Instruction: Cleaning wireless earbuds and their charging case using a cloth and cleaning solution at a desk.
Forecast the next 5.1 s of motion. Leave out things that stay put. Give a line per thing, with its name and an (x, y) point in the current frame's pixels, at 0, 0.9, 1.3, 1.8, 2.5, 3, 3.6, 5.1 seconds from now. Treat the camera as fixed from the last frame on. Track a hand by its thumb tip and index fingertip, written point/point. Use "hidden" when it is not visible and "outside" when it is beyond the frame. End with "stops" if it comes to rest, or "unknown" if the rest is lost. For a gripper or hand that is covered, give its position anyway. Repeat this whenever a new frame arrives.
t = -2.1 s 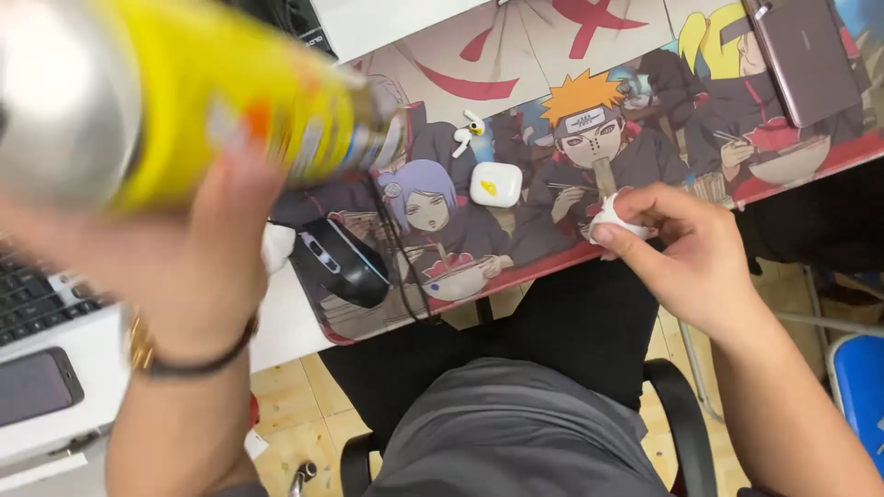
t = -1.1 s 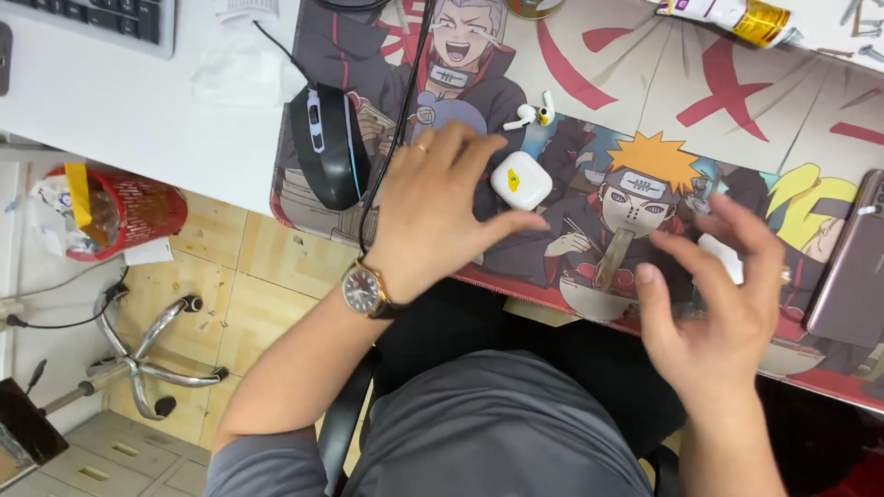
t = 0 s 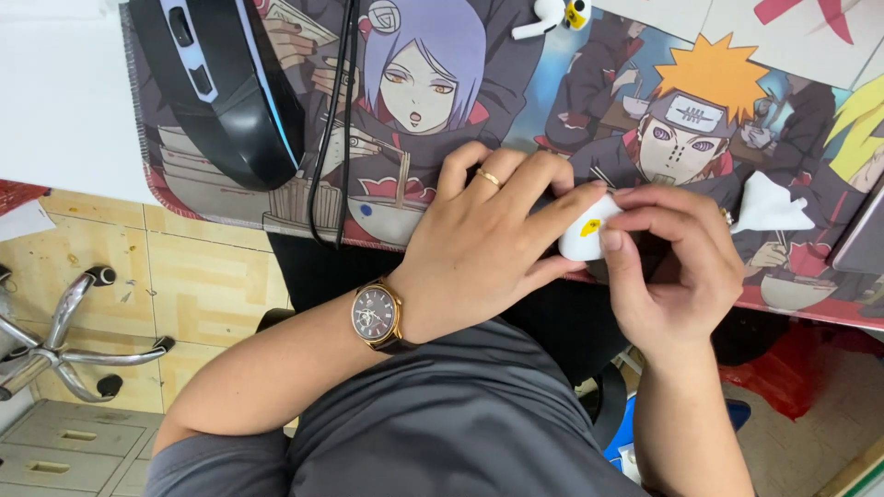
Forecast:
white earbud charging case: (590, 228) (606, 219) (591, 220) (584, 220) (589, 216) (590, 219) (591, 222) (613, 215)
small yellow sticker: (590, 228) (649, 242) hidden hidden hidden hidden (627, 243) (627, 243)
left hand: (578, 258)/(592, 189) (558, 245)/(572, 191) (568, 243)/(583, 182) (571, 249)/(588, 180) (570, 249)/(587, 183) (567, 251)/(584, 182) (566, 246)/(583, 180) outside
right hand: (616, 223)/(617, 221) (659, 234)/(660, 234) (611, 230)/(616, 229) (597, 223)/(599, 222) (601, 223)/(604, 225) (604, 221)/(605, 230) (670, 252)/(675, 254) (500, 278)/(496, 258)

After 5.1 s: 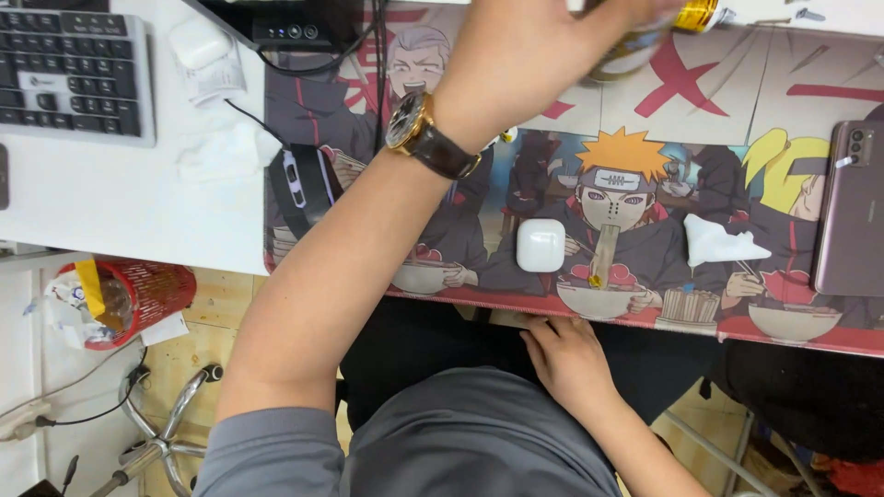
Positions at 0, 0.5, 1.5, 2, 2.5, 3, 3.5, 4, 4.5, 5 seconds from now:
yellow spray can: (628, 48) (693, 101) stops
white wireless earbud: hidden hidden (583, 325) (591, 346) (602, 355) (607, 362) (604, 361) (590, 346) (495, 163) hidden
left hand: (655, 2)/outside (548, 92)/(544, 57) (569, 333)/(580, 330) (576, 339)/(586, 352) (586, 340)/(589, 366) (588, 350)/(600, 372) (584, 353)/(594, 380) (566, 332)/(577, 357) (494, 173)/(462, 187) (475, 120)/(481, 146)
right hand: (527, 335)/(520, 317) (512, 364)/(511, 364) (594, 326)/(609, 325) (597, 350)/(615, 349) (612, 366)/(634, 358) (620, 360)/(633, 370) (604, 368)/(630, 371) (617, 356)/(610, 382) (533, 338)/(531, 327) (511, 398)/(516, 400)

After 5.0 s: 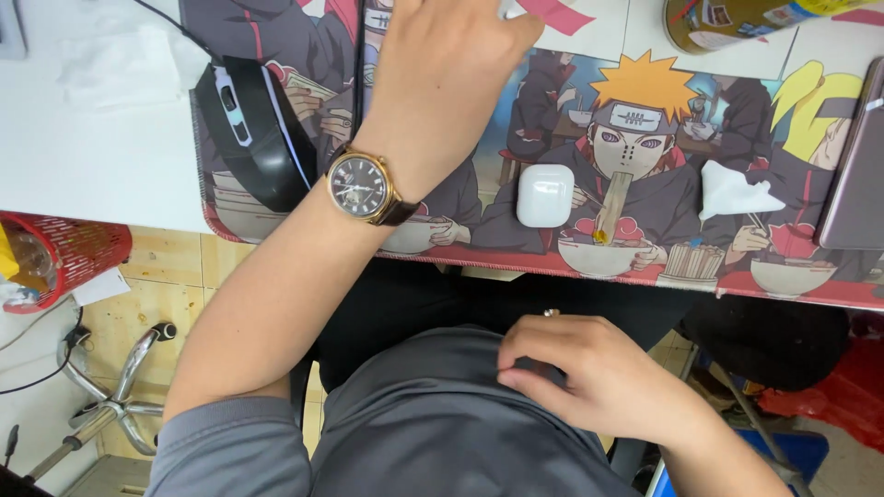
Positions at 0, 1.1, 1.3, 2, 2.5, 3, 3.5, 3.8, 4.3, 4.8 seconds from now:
white wireless earbud: hidden (609, 321) (597, 313) (596, 286) (612, 304) (612, 297) (587, 218) (587, 216) (522, 68) (506, 145)
left hand: (467, 34)/(476, 70) (586, 316)/(622, 308) (567, 295)/(618, 302) (549, 277)/(600, 269) (579, 300)/(620, 284) (572, 274)/(621, 269) (577, 224)/(602, 191) (550, 206)/(599, 181) (519, 77)/(526, 53) (507, 143)/(514, 135)
right hand: (504, 371)/(508, 371) (626, 325)/(623, 334) (629, 328)/(613, 326) (635, 306)/(629, 295) (638, 312)/(639, 309) (657, 329)/(637, 324) (609, 239)/(641, 228) (605, 243)/(613, 236) (495, 312)/(478, 295) (564, 326)/(552, 319)

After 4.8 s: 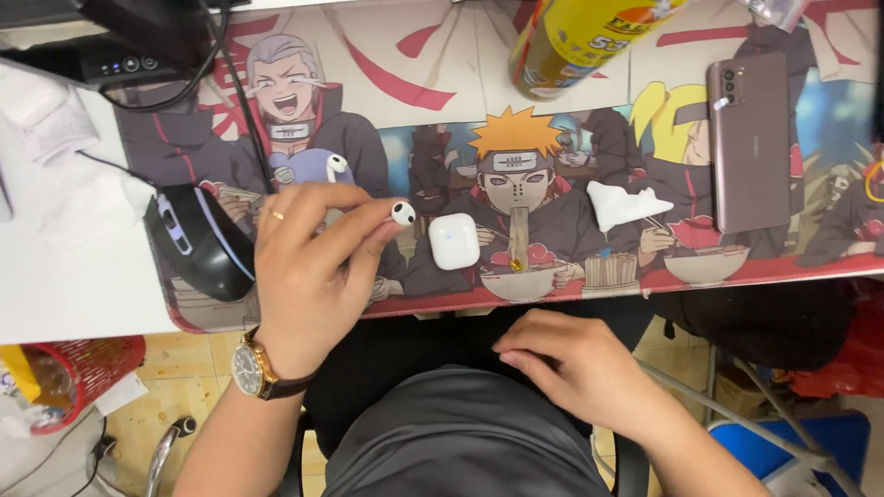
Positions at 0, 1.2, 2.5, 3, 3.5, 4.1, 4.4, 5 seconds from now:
white wireless earbud: (402, 214) (415, 259) (383, 269) (445, 293) (511, 319) (499, 307) stops
small white cleaning cloth: (623, 206) outside hidden (490, 321) (526, 301) (507, 292) (519, 293) (511, 303)
left hand: (390, 217)/(395, 209) (410, 276)/(408, 263) (367, 289)/(392, 270) (431, 313)/(471, 308) (481, 322)/(490, 306) (479, 312)/(477, 292) (490, 312)/(482, 301) (496, 329)/(490, 306)
right hand: (507, 356)/(496, 352) outside unknown

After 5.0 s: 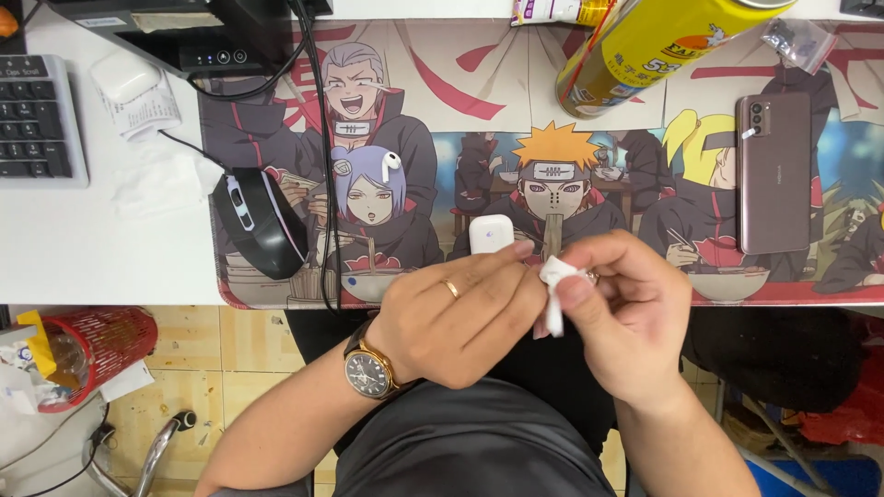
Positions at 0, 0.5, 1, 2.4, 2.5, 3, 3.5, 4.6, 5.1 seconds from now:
white wireless earbud: (544, 285) (536, 283) (541, 301) (617, 231) (645, 224) (650, 227) hidden (549, 311) (543, 323)
small white cleaning cloth: (557, 283) (555, 279) (562, 251) (624, 231) (649, 226) (650, 231) (605, 338) (560, 293) (556, 284)
left hand: (549, 298)/(539, 283) (521, 280)/(526, 267) (539, 299)/(529, 283) (554, 279)/(557, 227) (580, 296)/(586, 247) (608, 290)/(617, 236) (587, 356)/(601, 326) (532, 294)/(556, 283) (530, 295)/(549, 292)
right hand: (567, 278)/(562, 276) (553, 295)/(553, 266) (577, 255)/(577, 251) (626, 230)/(603, 233) (645, 222)/(620, 227) (645, 234)/(632, 230) (585, 331)/(582, 321) (565, 296)/(544, 284) (559, 291)/(542, 300)

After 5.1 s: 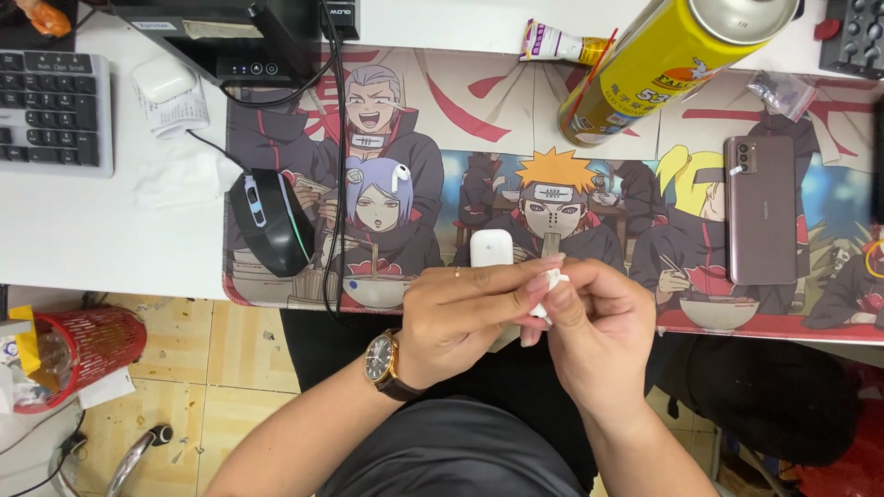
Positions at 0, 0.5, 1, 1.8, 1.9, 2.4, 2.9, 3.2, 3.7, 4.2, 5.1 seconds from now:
white wireless earbud: (399, 175) (399, 175) (399, 175) (399, 175) (399, 175) (399, 175) (399, 175) (390, 167) hidden hidden (531, 321)
white wireless earbud: (539, 309) (515, 284) (518, 282) (542, 291) (544, 296) (521, 277) (416, 232) stops
small white cleaning cloth: (552, 284) (546, 277) (539, 280) (524, 322) (528, 323) (535, 283) (563, 245) (413, 168) (465, 171) (566, 261) (556, 300)
left hand: (528, 296)/(546, 288) (495, 287)/(516, 264) (512, 285)/(536, 266) (513, 300)/(530, 290) (511, 302)/(530, 296) (503, 279)/(533, 261) (394, 228)/(389, 199) (396, 189)/(387, 173) (395, 164)/(400, 146) (381, 285)/(373, 267) (528, 315)/(535, 295)
right hand: (555, 288)/(539, 301) (561, 284)/(549, 270) (531, 292)/(529, 272) (526, 308)/(523, 304) (529, 309)/(523, 305) (532, 290)/(519, 270) (573, 240)/(565, 225) (416, 176)/(403, 159) (463, 165)/(471, 154) (565, 259)/(579, 244) (542, 299)/(534, 297)

